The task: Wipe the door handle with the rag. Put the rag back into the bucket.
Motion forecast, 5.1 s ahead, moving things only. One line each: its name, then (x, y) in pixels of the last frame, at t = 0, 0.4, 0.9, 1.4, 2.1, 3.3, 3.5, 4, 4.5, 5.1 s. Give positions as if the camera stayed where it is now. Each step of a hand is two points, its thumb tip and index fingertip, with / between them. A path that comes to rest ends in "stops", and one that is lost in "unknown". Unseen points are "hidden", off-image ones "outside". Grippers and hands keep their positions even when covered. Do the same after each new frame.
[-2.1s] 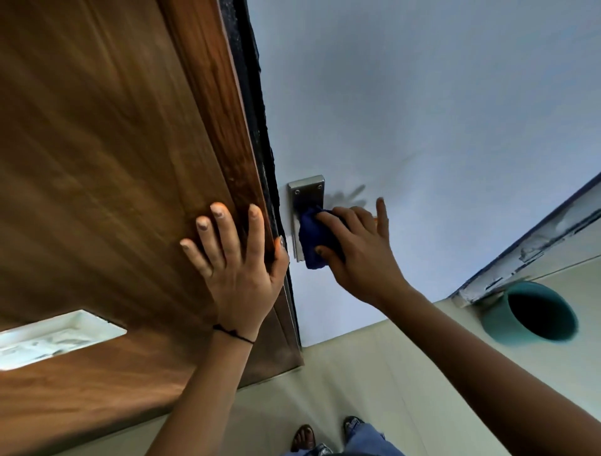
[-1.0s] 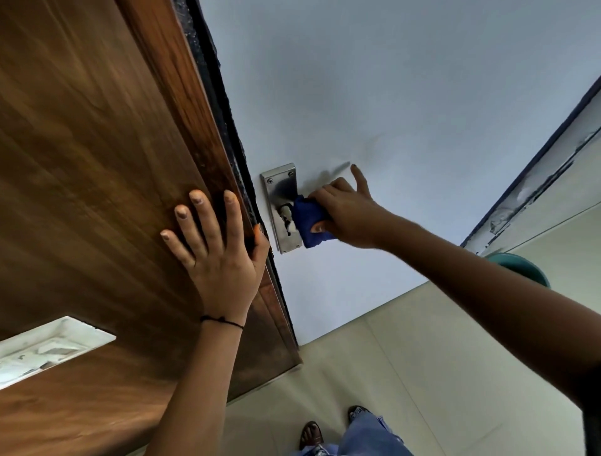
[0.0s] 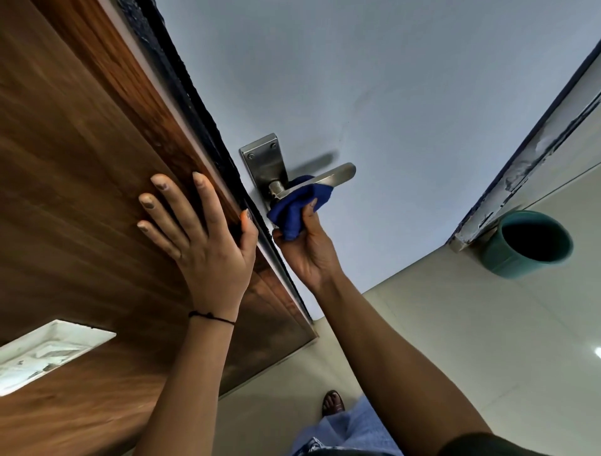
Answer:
blue rag: (298, 206) (280, 226) (293, 188) (272, 193) (300, 223) (375, 203) (341, 208) (283, 237) (478, 258) outside
left hand: (237, 203)/(186, 178) (240, 205)/(191, 174) (241, 207)/(190, 176) (244, 208)/(192, 178) (244, 206)/(193, 177) (241, 207)/(192, 177) (239, 206)/(192, 176) (239, 207)/(193, 175) (471, 233)/(437, 190) outside
right hand: (304, 202)/(292, 195) (282, 222)/(277, 214) (299, 195)/(300, 166) (290, 216)/(274, 197) (319, 222)/(302, 227) (375, 196)/(375, 183) (355, 193)/(348, 185) (283, 221)/(282, 211) (482, 240)/(485, 221) outside

